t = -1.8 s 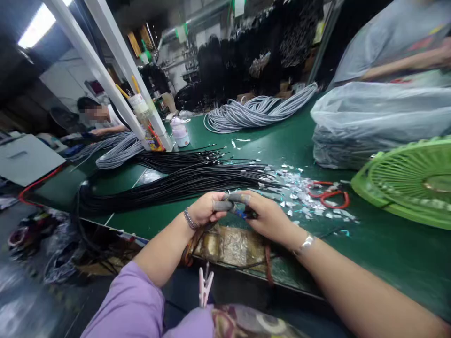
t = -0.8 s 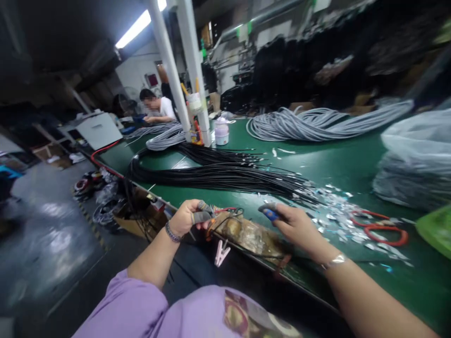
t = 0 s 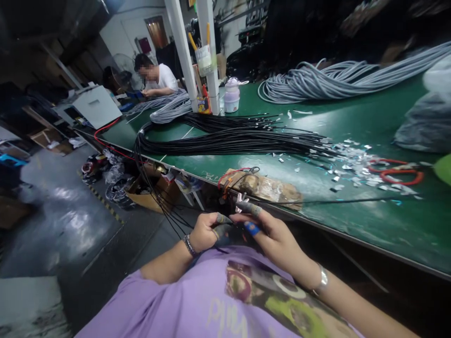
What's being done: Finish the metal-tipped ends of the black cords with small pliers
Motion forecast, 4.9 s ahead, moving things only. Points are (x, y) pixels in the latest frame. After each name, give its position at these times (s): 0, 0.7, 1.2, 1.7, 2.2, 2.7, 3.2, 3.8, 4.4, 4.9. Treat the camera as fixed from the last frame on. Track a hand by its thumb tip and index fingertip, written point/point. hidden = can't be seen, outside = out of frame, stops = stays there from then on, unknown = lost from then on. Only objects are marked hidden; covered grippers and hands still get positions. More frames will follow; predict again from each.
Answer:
black cord with metal tip: (230, 223) (232, 223) (238, 235) (232, 212) (233, 212) (234, 214) (210, 222) (193, 180) hidden hidden
left hand: (236, 227)/(228, 231) (235, 230)/(228, 230) (240, 241)/(233, 238) (234, 210)/(232, 217) (238, 212)/(232, 219) (239, 213)/(231, 221) (213, 224)/(214, 227) (196, 179)/(200, 178) (257, 154)/(263, 150) (260, 150)/(273, 139)
right hand: (245, 223)/(232, 210) (247, 231)/(240, 234) (246, 234)/(243, 240) (245, 198)/(243, 214) (243, 194)/(241, 208) (249, 195)/(243, 212) (248, 212)/(248, 223) (263, 165)/(263, 170) (287, 163)/(282, 162) (282, 165)/(280, 162)

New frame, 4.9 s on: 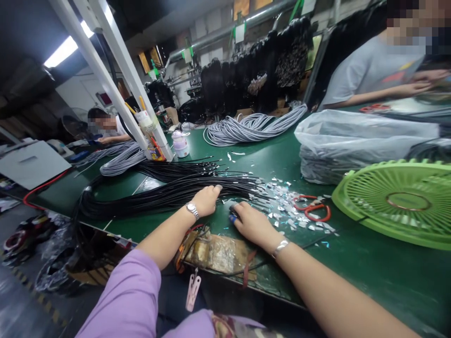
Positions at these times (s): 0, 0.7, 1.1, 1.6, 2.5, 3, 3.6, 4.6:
black cord with metal tip: hidden (211, 193) (223, 189) (230, 196) (250, 203) (244, 195) (245, 202) (244, 202)
left hand: (211, 201)/(221, 188) (215, 192)/(215, 187) (214, 192)/(215, 188) (219, 200)/(217, 198) (258, 210)/(253, 218) (253, 199)/(246, 207) (238, 205)/(241, 205) (238, 206)/(242, 204)
right hand: (233, 217)/(231, 212) (214, 216)/(213, 215) (260, 200)/(257, 199) (266, 205)/(261, 205) (256, 200)/(259, 208) (251, 204)/(248, 213) (248, 207)/(250, 216) (248, 205)/(253, 218)

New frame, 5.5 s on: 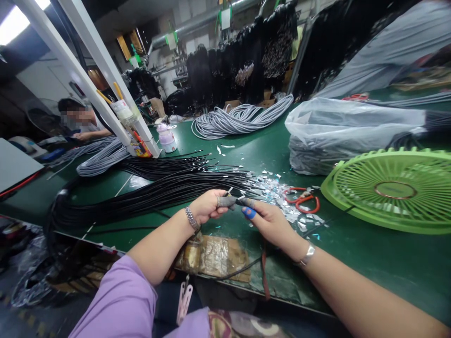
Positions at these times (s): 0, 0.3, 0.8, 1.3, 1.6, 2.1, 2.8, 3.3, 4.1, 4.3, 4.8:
black cord with metal tip: (230, 193) (228, 191) (240, 205) (240, 203) (237, 199) (240, 202) (240, 206) (240, 200) (240, 198) (238, 196) (235, 196)
small dark pliers: hidden hidden hidden (258, 205) (255, 207) (257, 207) (259, 207) (266, 196) hidden hidden hidden
left hand: (241, 200)/(232, 206) (239, 199)/(230, 204) (248, 213)/(238, 213) (246, 209)/(237, 211) (245, 204)/(235, 208) (236, 207)/(236, 208) (251, 218)/(240, 219) (236, 204)/(233, 205) (247, 204)/(234, 204) (245, 202)/(233, 203) (242, 200)/(232, 203)
right hand: (241, 207)/(232, 210) (244, 205)/(237, 202) (243, 203)/(248, 210) (248, 204)/(245, 208) (248, 210)/(248, 212) (244, 201)/(251, 212) (252, 207)/(244, 206) (251, 197)/(249, 200) (249, 199)/(249, 205) (251, 196)/(247, 201) (252, 200)/(247, 198)

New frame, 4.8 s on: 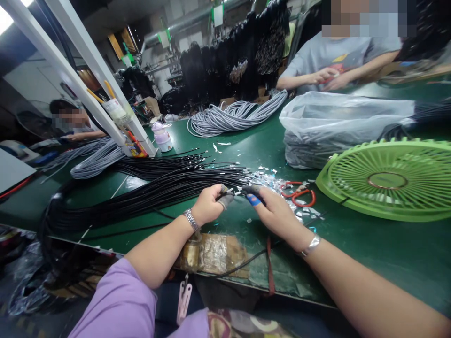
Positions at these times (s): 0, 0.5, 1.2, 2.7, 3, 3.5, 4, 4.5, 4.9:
black cord with metal tip: (232, 192) (233, 196) (236, 196) (234, 199) (234, 198) (234, 199) (237, 202) (237, 205) (234, 195)
left hand: (238, 197)/(229, 200) (234, 200)/(230, 203) (235, 202)/(229, 206) (244, 207)/(234, 205) (245, 205)/(232, 205) (247, 213)/(234, 208) (249, 218)/(238, 212) (247, 223)/(235, 217) (240, 201)/(234, 206)
right hand: (249, 196)/(244, 195) (250, 198)/(250, 195) (247, 193)/(246, 190) (240, 206)/(245, 204) (239, 206)/(244, 203) (247, 212)/(241, 202) (242, 211)/(240, 203) (240, 217)/(242, 210) (244, 207)/(236, 194)

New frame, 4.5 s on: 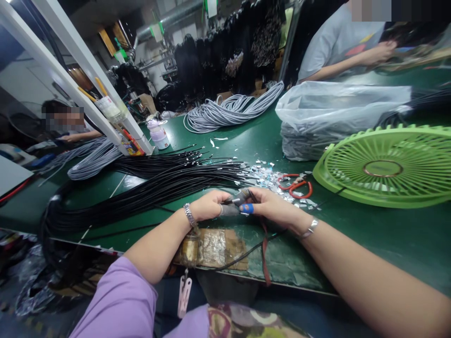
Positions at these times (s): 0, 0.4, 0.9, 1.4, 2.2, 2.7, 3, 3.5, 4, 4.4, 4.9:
black cord with metal tip: (234, 200) (231, 190) (234, 203) (237, 207) (234, 197) (234, 197) (232, 194) (232, 193) (229, 189) (230, 190) (233, 196)
small dark pliers: (252, 198) (255, 196) hidden hidden (255, 200) (259, 191) (257, 192) (257, 196) (265, 191) (259, 197) (256, 198)
left hand: (244, 217)/(232, 211) (237, 195)/(231, 201) (237, 205)/(232, 207) (247, 223)/(231, 221) (243, 209)/(235, 206) (243, 208)/(234, 209) (239, 202)/(233, 204) (237, 203)/(234, 204) (238, 197)/(226, 199) (235, 197)/(227, 199) (241, 207)/(236, 206)
right hand: (237, 211)/(239, 204) (240, 202)/(233, 189) (236, 209)/(239, 212) (241, 215)/(243, 215) (243, 203)/(237, 200) (242, 193)/(242, 192) (240, 198)/(239, 189) (243, 198)/(237, 192) (249, 191)/(244, 186) (244, 200)/(236, 193) (243, 200)/(238, 197)

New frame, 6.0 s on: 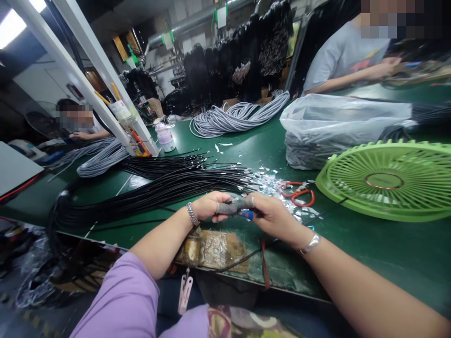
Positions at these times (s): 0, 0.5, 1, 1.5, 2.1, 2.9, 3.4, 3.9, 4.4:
black cord with metal tip: (235, 203) (233, 270) (166, 331) (178, 314) (182, 315) (190, 332) outside (180, 316) (182, 310)
small dark pliers: (255, 212) (239, 240) (220, 272) (201, 305) (201, 308) (211, 306) (207, 297) (203, 288) (200, 302)
left hand: (241, 210)/(233, 214) (230, 278)/(226, 274) outside/(172, 326) (178, 324)/(185, 311) (185, 320)/(189, 318) outside/(194, 335) outside (177, 328)/(184, 314) (183, 323)/(187, 311)
right hand: (245, 210)/(244, 216) (241, 289)/(253, 289) (207, 295)/(217, 315) (184, 281)/(199, 300) (184, 282)/(190, 293) (197, 278)/(204, 300) outside/(203, 337) (186, 292)/(197, 304) (184, 280)/(192, 297)

